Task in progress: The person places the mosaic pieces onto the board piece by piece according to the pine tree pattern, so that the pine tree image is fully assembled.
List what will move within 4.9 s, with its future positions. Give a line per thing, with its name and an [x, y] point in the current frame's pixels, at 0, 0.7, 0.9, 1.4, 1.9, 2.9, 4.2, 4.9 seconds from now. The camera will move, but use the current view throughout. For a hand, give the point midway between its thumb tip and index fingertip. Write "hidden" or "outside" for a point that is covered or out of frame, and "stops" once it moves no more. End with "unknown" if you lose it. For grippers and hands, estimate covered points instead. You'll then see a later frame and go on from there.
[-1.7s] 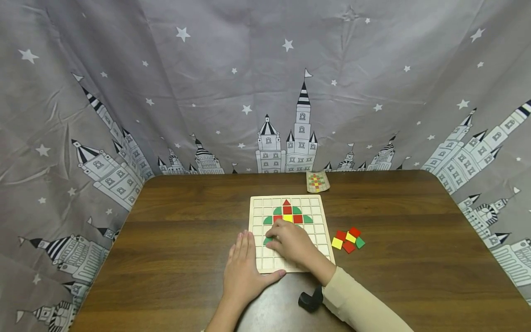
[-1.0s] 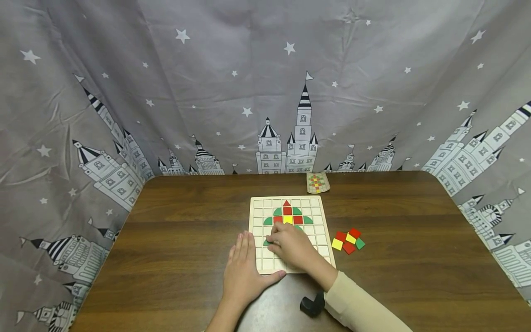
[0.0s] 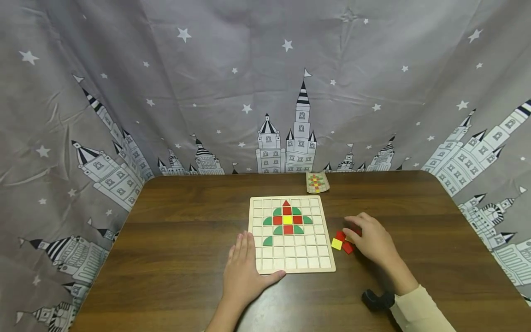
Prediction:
red square tile: [356, 231] [359, 229] [362, 230] [363, 230] [363, 228] [278, 245] stops
right hand: [332, 224] [346, 227] [350, 227] [349, 232] [349, 228] [266, 247] [265, 242] [265, 242]

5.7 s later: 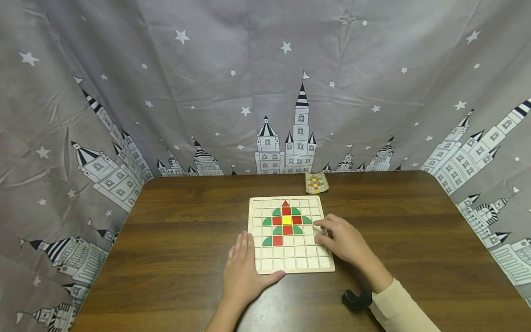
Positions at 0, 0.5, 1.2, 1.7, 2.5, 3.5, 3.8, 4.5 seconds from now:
yellow square tile: [350, 237] [350, 237] [353, 234] [352, 232] [350, 232] [290, 243] stops
right hand: [303, 230] [338, 231] [338, 234] [339, 231] [335, 231] [276, 247] [274, 245] [273, 243]

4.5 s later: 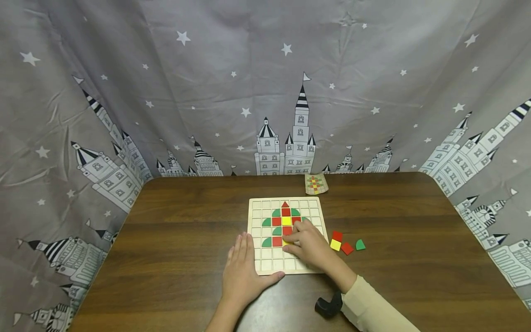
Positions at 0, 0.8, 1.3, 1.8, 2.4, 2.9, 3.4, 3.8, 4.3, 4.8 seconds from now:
red square tile: [347, 249] [347, 249] [347, 249] [347, 249] [347, 249] [346, 248] [345, 248] [334, 242] [304, 246] [300, 244]
right hand: [273, 244] [273, 242] [275, 243] [305, 239] [335, 247] [333, 249] [333, 249] [321, 241] [291, 245] [288, 245]

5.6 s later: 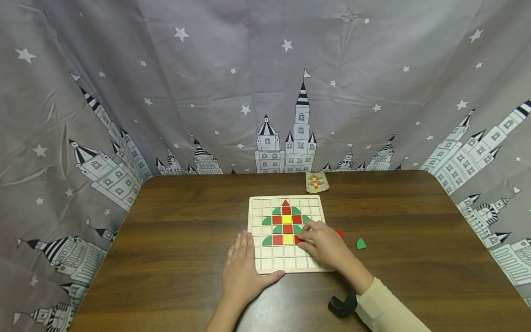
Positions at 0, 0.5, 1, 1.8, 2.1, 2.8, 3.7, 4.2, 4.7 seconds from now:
green quarter-circle tile: [361, 244] [361, 244] [361, 244] [361, 244] [361, 244] [359, 243] [362, 245] [360, 246] [342, 238]
right hand: [287, 241] [287, 241] [287, 241] [316, 238] [345, 240] [349, 244] [347, 245] [345, 246] [326, 239]

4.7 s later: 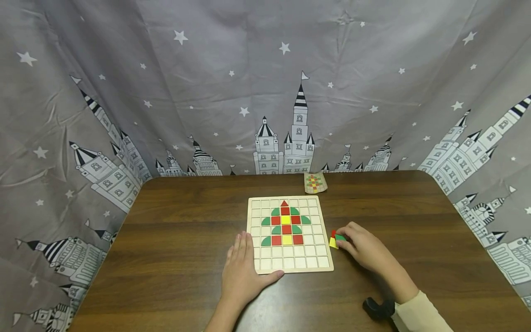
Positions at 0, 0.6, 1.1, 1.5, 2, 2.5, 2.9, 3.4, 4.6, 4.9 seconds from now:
green quarter-circle tile: [340, 238] [307, 239] stops
right hand: [325, 239] [293, 240] [294, 238] [294, 239] [294, 240] [294, 240] [296, 241] [319, 231] [332, 235] [313, 238]

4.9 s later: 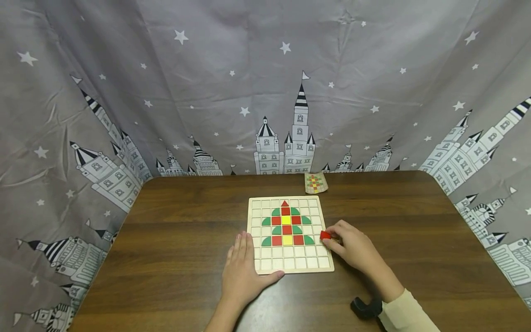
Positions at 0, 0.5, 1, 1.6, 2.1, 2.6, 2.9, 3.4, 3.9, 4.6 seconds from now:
red square tile: [325, 235] [290, 250] stops
yellow square tile: [335, 243] [335, 243] [335, 243] [335, 243] [335, 243] [335, 243] [335, 243] [335, 243] [337, 244] [289, 263]
right hand: [314, 238] [280, 252] [277, 255] [278, 253] [278, 253] [281, 257] [298, 249] [324, 244] [325, 246] [280, 266]

